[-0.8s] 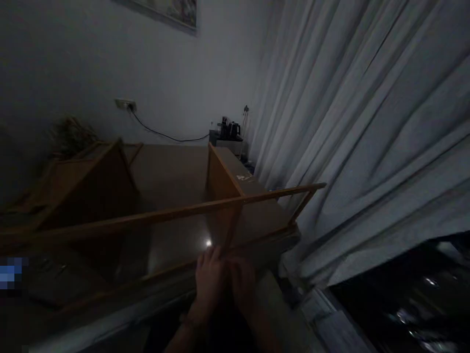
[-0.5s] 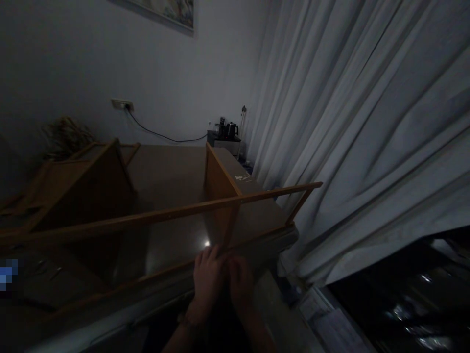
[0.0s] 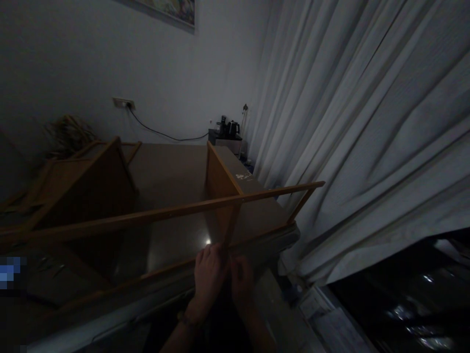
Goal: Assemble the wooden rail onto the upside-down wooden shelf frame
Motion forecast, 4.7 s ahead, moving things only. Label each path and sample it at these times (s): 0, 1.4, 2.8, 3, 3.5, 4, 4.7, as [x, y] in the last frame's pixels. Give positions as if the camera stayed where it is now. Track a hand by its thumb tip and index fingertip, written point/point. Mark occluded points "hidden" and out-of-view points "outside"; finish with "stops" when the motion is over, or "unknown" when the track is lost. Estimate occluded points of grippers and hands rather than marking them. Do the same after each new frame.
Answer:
left hand: [225, 254]/[223, 245] [227, 260]/[231, 254] [227, 260]/[232, 253] stops
right hand: [234, 262]/[230, 264] [237, 262]/[234, 263] [234, 263]/[228, 269] [233, 262]/[226, 273] [231, 269]/[226, 264] [239, 260]/[233, 258] [235, 267]/[226, 262]

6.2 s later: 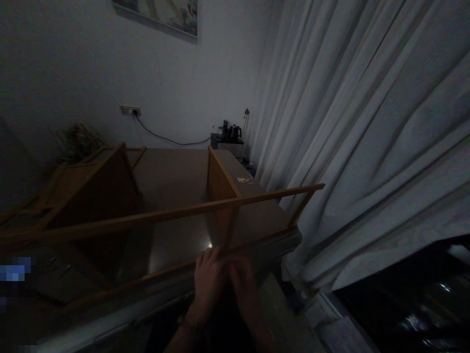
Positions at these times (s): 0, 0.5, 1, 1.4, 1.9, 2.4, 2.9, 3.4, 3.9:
right hand: [232, 267]/[230, 260] [237, 262]/[230, 259] [236, 270]/[233, 262] [236, 265]/[233, 258] [231, 272]/[229, 261] [239, 263]/[234, 256] [235, 270]/[231, 259] [235, 266]/[238, 253] [233, 274]/[227, 264]

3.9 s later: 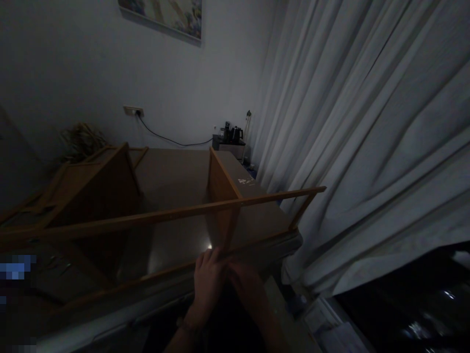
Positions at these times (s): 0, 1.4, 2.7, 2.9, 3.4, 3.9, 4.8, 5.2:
right hand: [232, 277]/[227, 265] [235, 270]/[236, 258] [231, 274]/[225, 267] [231, 274]/[225, 267] [231, 272]/[227, 265] [239, 266]/[233, 263] [235, 268]/[235, 253] [233, 272]/[233, 256]

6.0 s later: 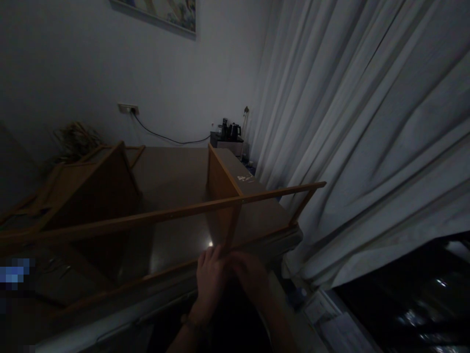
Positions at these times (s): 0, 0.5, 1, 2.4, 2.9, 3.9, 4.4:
left hand: [228, 261]/[233, 256] [232, 261]/[236, 253] [229, 261]/[233, 256] [229, 262]/[235, 251] [229, 262]/[234, 252] [223, 254]/[222, 247] [224, 254]/[223, 247]
right hand: [236, 266]/[230, 256] [239, 263]/[235, 251] [238, 268]/[231, 260] [237, 270]/[230, 268] [239, 270]/[231, 268] [236, 272]/[229, 266] [238, 265]/[233, 271]

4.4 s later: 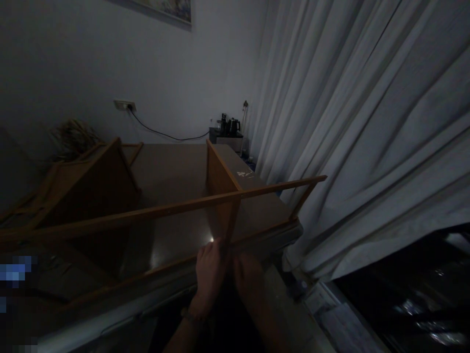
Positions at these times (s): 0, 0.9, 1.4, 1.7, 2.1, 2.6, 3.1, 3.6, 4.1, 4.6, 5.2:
left hand: [224, 249]/[224, 242] [225, 249]/[225, 244] [228, 256]/[233, 252] [228, 256]/[234, 253] [227, 256]/[232, 253] [229, 256]/[233, 252] stops
right hand: [238, 259]/[234, 266] [237, 257]/[232, 265] [234, 257]/[228, 269] [237, 257]/[231, 266] [235, 262]/[233, 259] [239, 263]/[234, 263] [238, 261]/[233, 265] [237, 260]/[236, 265] [236, 257]/[229, 266] [229, 265]/[235, 265] [232, 265]/[228, 266]

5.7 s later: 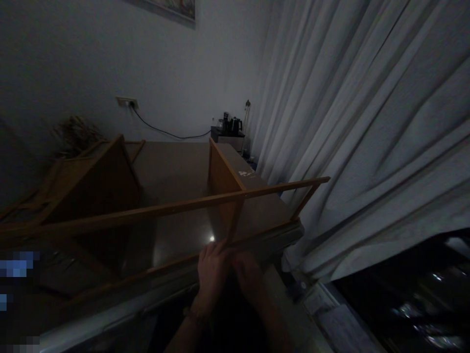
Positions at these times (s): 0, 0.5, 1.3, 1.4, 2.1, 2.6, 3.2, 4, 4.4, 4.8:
right hand: [237, 261]/[231, 263] [239, 259]/[233, 261] [242, 266]/[233, 261] [241, 264]/[234, 262] [238, 260]/[237, 263] [237, 256]/[233, 263] [235, 268]/[230, 264] [237, 259]/[233, 254] [242, 257]/[236, 254] [240, 264]/[236, 259]

